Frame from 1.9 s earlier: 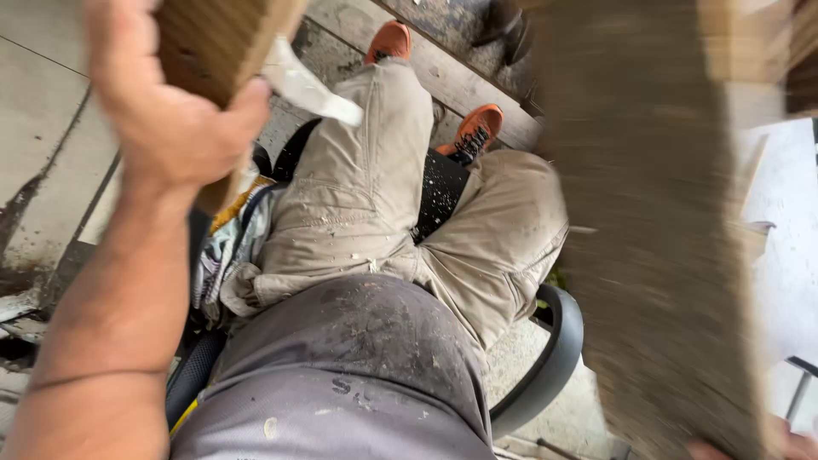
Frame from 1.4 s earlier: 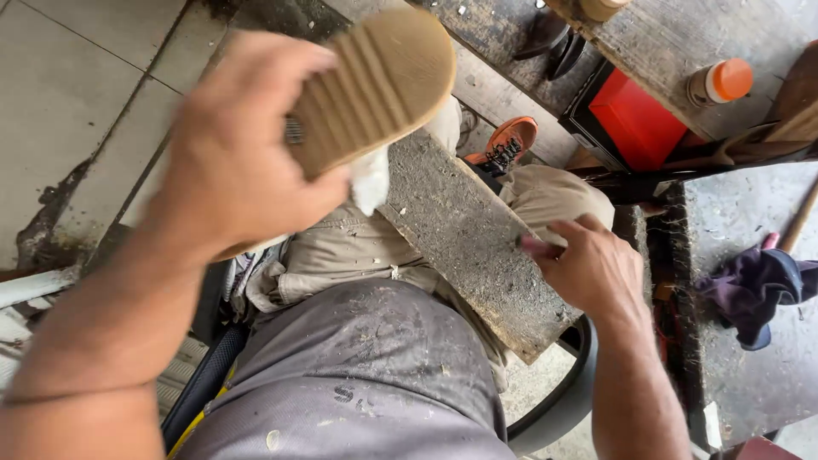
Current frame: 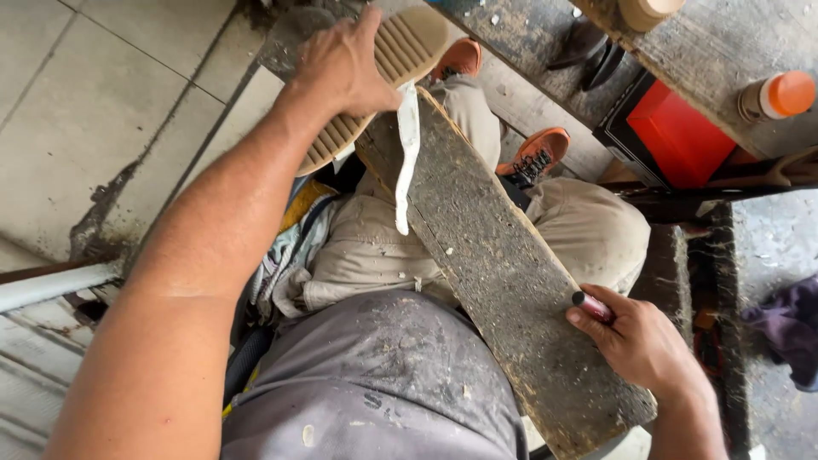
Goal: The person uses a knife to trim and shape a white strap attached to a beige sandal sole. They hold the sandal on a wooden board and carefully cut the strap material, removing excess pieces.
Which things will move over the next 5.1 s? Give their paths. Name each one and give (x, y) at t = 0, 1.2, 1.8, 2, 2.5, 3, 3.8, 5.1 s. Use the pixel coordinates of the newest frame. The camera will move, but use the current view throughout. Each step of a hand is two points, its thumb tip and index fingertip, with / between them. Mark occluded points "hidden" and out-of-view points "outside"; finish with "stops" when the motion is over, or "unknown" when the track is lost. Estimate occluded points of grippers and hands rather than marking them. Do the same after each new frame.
beige-soled sandal with white strap: (358, 87) outside (487, 60) (504, 53) (524, 59) (656, 202) (675, 206) (641, 222)
worn wooden board: (492, 262) (418, 215) (373, 221) (376, 224) (359, 228) (426, 236) (442, 229) (444, 235)
knife with dark red handle: (593, 307) (511, 250) (498, 223) (599, 110) (605, 122) (722, 294) (730, 288) (705, 330)
left hand: (387, 99)/(377, 14) (536, 54)/outside (505, 115)/(537, 19) (506, 115)/(501, 17) (458, 220)/(449, 115) (515, 293)/(570, 231) (606, 265)/(611, 267) (634, 261)/(629, 255)
right hand: (569, 314)/(578, 293) (463, 242)/(464, 232) (470, 235)/(475, 233) (542, 132)/(593, 96) (548, 138)/(605, 112) (650, 279)/(705, 290) (664, 274)/(721, 287) (675, 291)/(687, 294)

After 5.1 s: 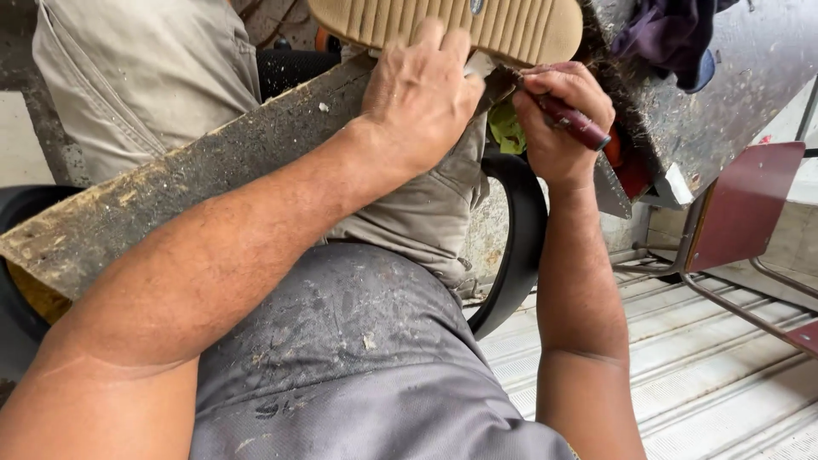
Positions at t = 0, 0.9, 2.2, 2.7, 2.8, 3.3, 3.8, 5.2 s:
beige-soled sandal with white strap: (445, 19) outside (449, 8) (450, 6) (450, 1) (454, 5) (450, 7) (455, 0)
knife with dark red handle: (562, 115) (576, 123) (552, 115) (567, 101) (546, 112) (545, 117) (560, 103) (550, 115)
left hand: (463, 76)/(457, 70) (434, 137)/(495, 27) stops
right hand: (516, 88)/(528, 84) (515, 105)/(525, 101) (505, 99)/(518, 93) (506, 96)/(517, 89) (506, 95)/(517, 89) (499, 103)/(511, 95) (500, 96)/(509, 89) (503, 107)/(515, 96)

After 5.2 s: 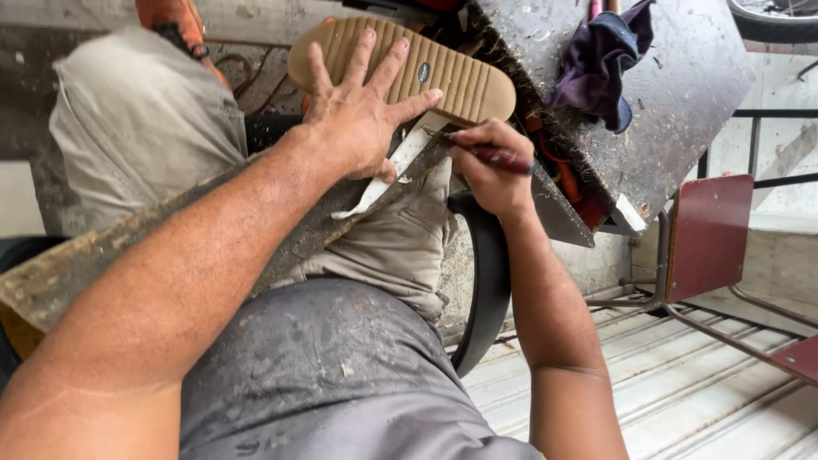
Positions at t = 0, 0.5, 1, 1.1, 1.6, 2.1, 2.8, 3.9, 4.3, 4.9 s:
beige-soled sandal with white strap: (401, 72) (400, 72) (401, 74) (401, 78) (401, 77) (400, 77) (401, 82) (401, 76) (398, 69) (406, 49)
knife with dark red handle: (492, 155) (482, 161) (482, 162) (492, 163) (497, 166) (494, 164) (464, 186) (483, 174) (492, 164) (476, 150)
left hand: (392, 184)/(439, 93) (391, 184)/(437, 94) (389, 186)/(437, 94) (391, 185)/(437, 93) (391, 185)/(437, 93) (392, 185)/(437, 93) (392, 185)/(436, 92) (393, 183)/(435, 90) (394, 179)/(435, 83) (402, 158)/(409, 115)
right hand: (453, 152)/(460, 141) (444, 149)/(450, 143) (447, 159)/(455, 151) (448, 164)/(455, 154) (449, 162)/(455, 154) (443, 169)/(448, 159) (435, 175)/(438, 168) (435, 177)/(438, 170) (450, 156)/(457, 147) (434, 147)/(442, 138)

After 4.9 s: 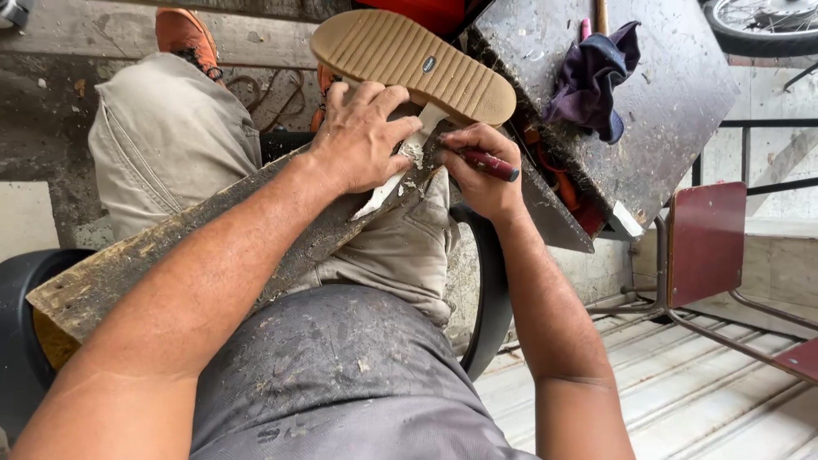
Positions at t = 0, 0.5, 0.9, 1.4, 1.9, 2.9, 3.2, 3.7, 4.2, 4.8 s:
beige-soled sandal with white strap: (413, 65) (421, 71) (422, 75) (414, 63) (351, 11) (370, 25) stops
knife with dark red handle: (479, 158) (479, 163) (474, 177) (526, 110) (490, 95) (465, 93) (459, 100) (444, 113) (448, 119) (467, 95)
left hand: (408, 166)/(415, 126) (406, 183)/(418, 126) (404, 183)/(419, 120) (397, 172)/(399, 110) (374, 132)/(365, 59) (383, 145)/(383, 70) (382, 149)/(384, 69) (381, 169)/(389, 73) stops
right hand: (439, 156)/(448, 146) (444, 158)/(453, 151) (439, 172)/(447, 163) (503, 126)/(507, 116) (484, 67)/(461, 78) (426, 96)/(434, 86) (415, 111)/(426, 99) (398, 132)/(407, 120) (405, 138)/(412, 126) (421, 111)/(422, 105)

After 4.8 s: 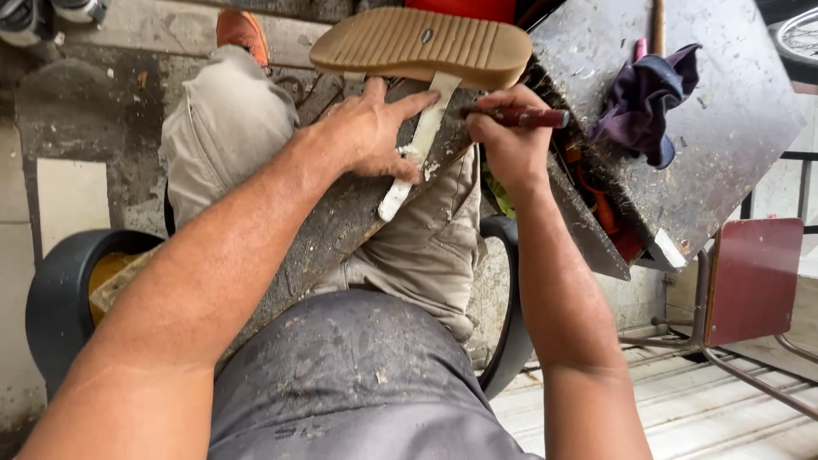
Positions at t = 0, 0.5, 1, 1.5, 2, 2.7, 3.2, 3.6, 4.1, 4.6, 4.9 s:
knife with dark red handle: (514, 116) (494, 118) (496, 130) (499, 128) (517, 124) (510, 118) (509, 128) (502, 129) (498, 126) (500, 122) (496, 129)
left hand: (418, 186)/(437, 91) (418, 185)/(437, 91) (418, 189)/(437, 93) (420, 189)/(434, 91) (432, 146)/(431, 78) stops
right hand: (466, 129)/(468, 123) (448, 130)/(452, 123) (456, 139)/(461, 133) (457, 125)/(464, 120) (467, 121)/(475, 114) (461, 122)/(470, 117) (462, 129)/(473, 124) (463, 125)/(474, 122) (459, 124)/(469, 119) (463, 118)/(472, 115) (455, 125)/(465, 122)

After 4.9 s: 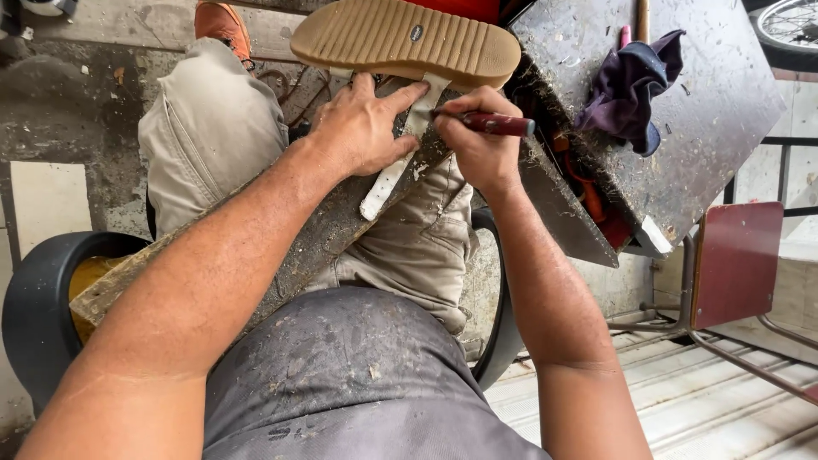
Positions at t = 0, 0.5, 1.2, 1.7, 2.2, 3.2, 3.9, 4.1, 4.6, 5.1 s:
knife with dark red handle: (483, 121) (497, 115) (505, 118) (484, 119) (476, 119) (491, 108) (474, 119) (477, 121) (479, 122) (497, 120)
left hand: (418, 142)/(421, 82) (416, 142)/(419, 82) (412, 139)/(413, 88) (414, 139)/(406, 121) (401, 154)/(409, 141) (401, 163)/(413, 148) (408, 167)/(412, 153) (404, 172)/(411, 155) (399, 178)/(409, 159) (393, 191)/(406, 172)
right hand: (442, 119)/(452, 115) (455, 110)/(470, 107) (455, 117)/(470, 105) (445, 108)/(451, 103) (441, 105)/(444, 103) (446, 113)/(455, 103) (442, 109)/(446, 98) (442, 108)/(447, 99) (435, 122)/(442, 111) (437, 133)/(451, 117)

